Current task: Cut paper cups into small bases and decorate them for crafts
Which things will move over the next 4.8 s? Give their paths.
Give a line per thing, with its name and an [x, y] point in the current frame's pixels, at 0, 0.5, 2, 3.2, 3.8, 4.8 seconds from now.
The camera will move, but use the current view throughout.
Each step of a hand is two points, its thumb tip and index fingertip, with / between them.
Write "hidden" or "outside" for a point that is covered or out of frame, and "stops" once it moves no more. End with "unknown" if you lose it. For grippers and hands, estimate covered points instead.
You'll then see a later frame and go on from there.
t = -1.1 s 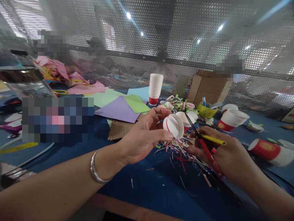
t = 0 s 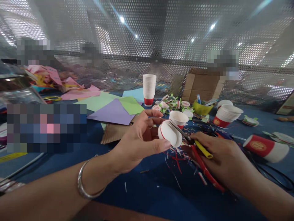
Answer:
scissors with red and yellow handles: [193, 145] [195, 145] [198, 150] [201, 153] [199, 153] [198, 150]
white cut paper cup base: [170, 134] [172, 132] [176, 141] [179, 147] [179, 151] [176, 142]
left hand: [174, 144]/[161, 117] [174, 135]/[161, 123] [171, 140]/[163, 129] [173, 145]/[169, 134] [172, 145]/[169, 136] [183, 162]/[169, 136]
right hand: [196, 148]/[185, 140] [188, 147]/[186, 143] [197, 150]/[186, 146] [212, 156]/[193, 149] [206, 155]/[190, 150] [193, 147]/[190, 150]

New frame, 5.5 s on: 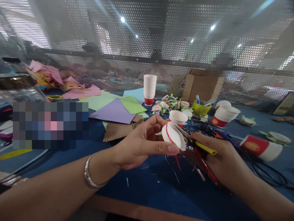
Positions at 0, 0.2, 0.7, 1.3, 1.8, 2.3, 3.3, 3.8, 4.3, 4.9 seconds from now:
white cut paper cup base: [174, 137] [175, 140] [176, 142] [175, 134] [178, 141] [177, 138] [179, 144] [175, 137] [177, 142] [175, 133]
left hand: [181, 150]/[169, 132] [183, 160]/[170, 135] [182, 156]/[172, 138] [176, 136]/[174, 130] [180, 143]/[174, 136] [175, 135]/[174, 132] [178, 140]/[182, 140] [185, 157]/[171, 129] [187, 162]/[173, 138] [182, 142]/[172, 129]

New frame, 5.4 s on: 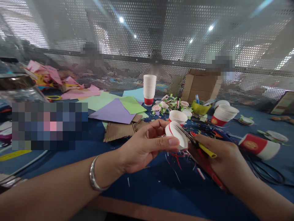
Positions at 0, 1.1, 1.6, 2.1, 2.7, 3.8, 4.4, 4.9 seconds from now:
white cut paper cup base: [176, 135] [180, 145] [178, 139] [177, 138] [178, 140] [177, 135] [177, 135] [178, 141]
left hand: [182, 141]/[179, 131] [183, 150]/[186, 141] [175, 132]/[182, 140] [187, 160]/[171, 135] [189, 154]/[174, 138] [182, 138]/[178, 133] [180, 137]/[178, 130] [182, 142]/[177, 136]
right hand: [196, 143]/[189, 142] [201, 149]/[189, 144] [199, 151]/[192, 151] unknown

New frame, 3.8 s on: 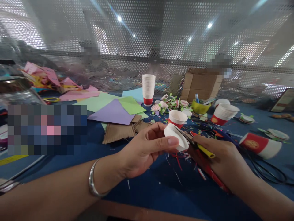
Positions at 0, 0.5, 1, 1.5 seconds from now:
white cut paper cup base: [176, 137] [176, 137] [178, 143] [174, 136]
left hand: [181, 140]/[177, 135] [179, 139]/[178, 132] [181, 145]/[176, 137] [175, 133]/[172, 133]

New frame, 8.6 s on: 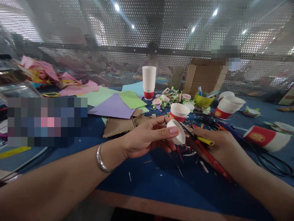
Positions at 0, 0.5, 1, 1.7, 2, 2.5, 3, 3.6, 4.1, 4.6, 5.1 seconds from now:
scissors with red and yellow handles: hidden hidden [195, 140] [199, 134] [206, 127] [197, 121] [193, 121] [195, 122] [210, 117] [216, 119] [198, 130]
white cut paper cup base: [176, 132] [177, 132] [181, 138] [150, 135] stops
red and white paper cup: [179, 113] [179, 113] [179, 113] [179, 113] [179, 113] [179, 113] [178, 114] [179, 114] [179, 114] [168, 105] [170, 104]
left hand: [184, 130]/[179, 131] [179, 124]/[179, 133] [183, 129]/[185, 137] [156, 121]/[159, 116] [157, 119]/[159, 116] [168, 126]/[171, 118] [167, 129]/[171, 122] [165, 122]/[166, 111] [173, 128]/[167, 113] [163, 110]/[157, 110] [167, 114]/[158, 104]

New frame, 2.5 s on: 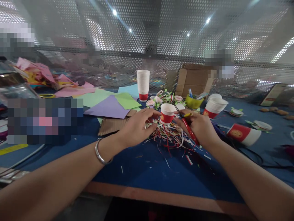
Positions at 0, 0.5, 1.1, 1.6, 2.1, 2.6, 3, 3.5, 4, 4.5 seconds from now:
scissors with red and yellow handles: [184, 120] [181, 120] [183, 120] [192, 115] [197, 117] [180, 126] [180, 132] [175, 135] stops
red and white paper cup: [168, 113] [167, 114] [168, 114] [165, 113] [156, 105] [157, 104] [157, 105] [158, 105] [160, 107] [162, 111]
left hand: [158, 124]/[161, 117] [157, 127]/[161, 121] [156, 121]/[157, 111] [162, 126]/[158, 113] [153, 110]/[148, 110] [156, 113]/[149, 104] [158, 116]/[148, 105] [159, 117]/[147, 106] [158, 119]/[148, 105] [161, 123]/[153, 111]
right hand: [174, 118]/[174, 115] [173, 116]/[173, 114] [172, 118]/[173, 116] [174, 119]/[179, 115] [179, 117]/[182, 114] [171, 136]/[172, 133] [179, 142]/[168, 138] [168, 137]/[175, 151] [169, 135]/[179, 157] [168, 132]/[177, 157]

